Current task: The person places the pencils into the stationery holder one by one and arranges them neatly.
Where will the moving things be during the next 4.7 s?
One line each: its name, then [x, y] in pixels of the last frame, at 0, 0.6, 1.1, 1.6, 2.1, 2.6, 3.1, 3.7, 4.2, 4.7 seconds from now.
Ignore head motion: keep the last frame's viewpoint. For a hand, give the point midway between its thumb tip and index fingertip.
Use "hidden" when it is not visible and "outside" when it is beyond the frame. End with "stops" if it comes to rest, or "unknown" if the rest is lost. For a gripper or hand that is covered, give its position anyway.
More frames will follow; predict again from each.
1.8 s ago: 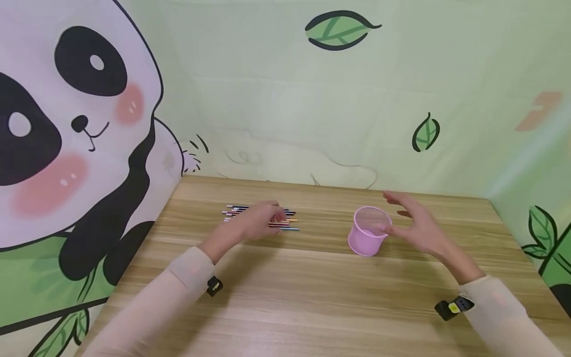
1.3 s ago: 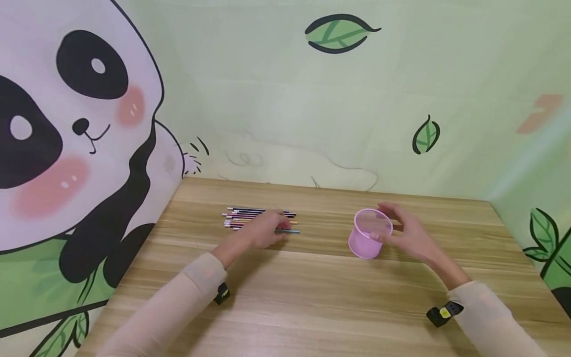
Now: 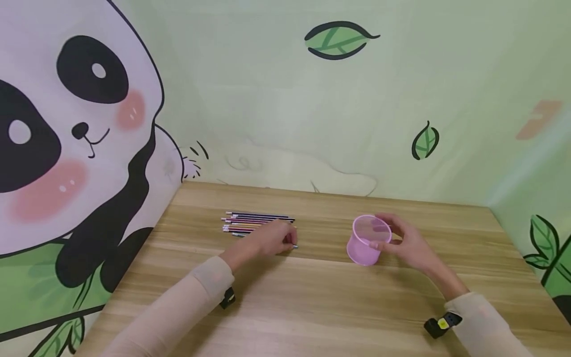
teal pencil: [265, 240] [272, 247] [290, 251] [338, 226] [357, 199] [362, 221] [364, 229] [368, 224] stops
left hand: [290, 241] [295, 238] [310, 225] [333, 196] [342, 173] [352, 190] [358, 197] [342, 208] [298, 224] [280, 228]

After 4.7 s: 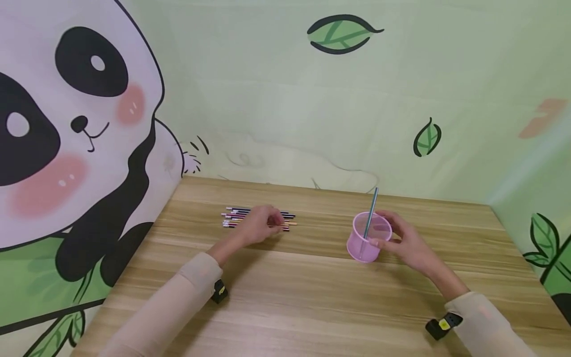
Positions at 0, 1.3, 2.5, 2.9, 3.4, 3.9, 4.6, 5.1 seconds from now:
black pencil: [257, 229] [254, 236] [316, 230] [339, 214] [363, 201] [359, 218] [363, 223] [368, 220]
left hand: [280, 225] [281, 234] [326, 211] [341, 199] [349, 180] [352, 190] [359, 195] [355, 202]

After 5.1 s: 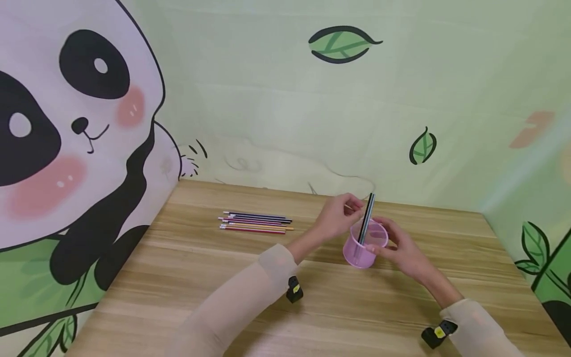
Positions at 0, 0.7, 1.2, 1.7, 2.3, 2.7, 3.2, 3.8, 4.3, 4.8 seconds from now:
red striped pencil: [252, 231] [252, 231] [252, 231] [252, 231] [252, 231] [252, 239] [253, 241] [287, 233] [326, 225] [350, 211]
left hand: [353, 207] [306, 213] [281, 226] [279, 228] [278, 228] [280, 231] [281, 231] [295, 220] [331, 197] [345, 183]

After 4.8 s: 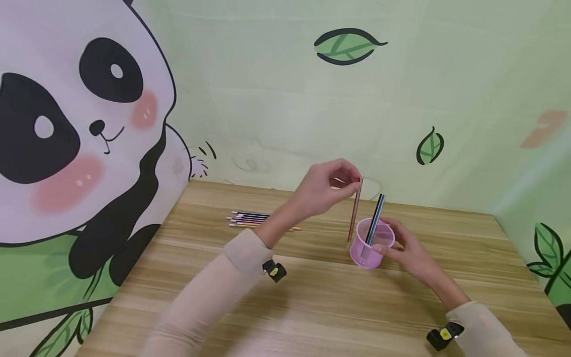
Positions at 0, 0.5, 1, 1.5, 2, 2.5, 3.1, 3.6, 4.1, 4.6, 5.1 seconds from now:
red striped pencil: [355, 210] [362, 201] [365, 218] [364, 228] [364, 223] [370, 225] stops
yellow striped pencil: [260, 226] [260, 226] [260, 226] [260, 226] [260, 226] [260, 226] [260, 226] [260, 226] [259, 231] [258, 236] [289, 231]
left hand: [351, 183] [353, 173] [357, 188] [359, 199] [354, 203] [320, 211] [288, 223] [284, 226] [282, 230] [283, 231] [297, 222]

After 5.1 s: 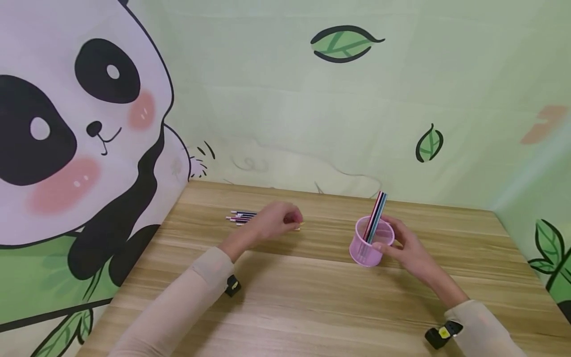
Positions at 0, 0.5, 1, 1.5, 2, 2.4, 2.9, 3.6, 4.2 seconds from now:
yellow striped pencil: [288, 231] [327, 224] [370, 202] [374, 223] [376, 229] stops
orange-yellow pencil: [268, 226] [268, 226] [268, 226] [268, 226] [268, 226] [268, 226] [268, 226] [266, 235] [304, 230]
left hand: [296, 221] [333, 205] [362, 178] [367, 201] [369, 208] [336, 213] [298, 219] [291, 230] [317, 209]

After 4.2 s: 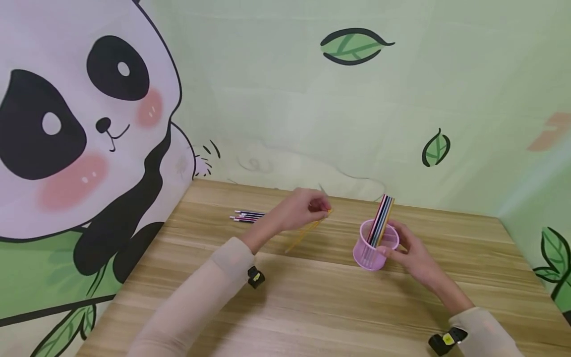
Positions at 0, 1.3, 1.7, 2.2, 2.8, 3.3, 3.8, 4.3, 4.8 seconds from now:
orange-yellow pencil: [309, 231] [371, 223] stops
dark striped pencil: [265, 223] [265, 223] [265, 223] [265, 223] [263, 233] [289, 227] [346, 216] [372, 212] [375, 225]
left hand: [322, 211] [351, 215] [304, 221] [294, 222] [289, 229] [310, 217] [342, 192] [363, 185] [366, 203]

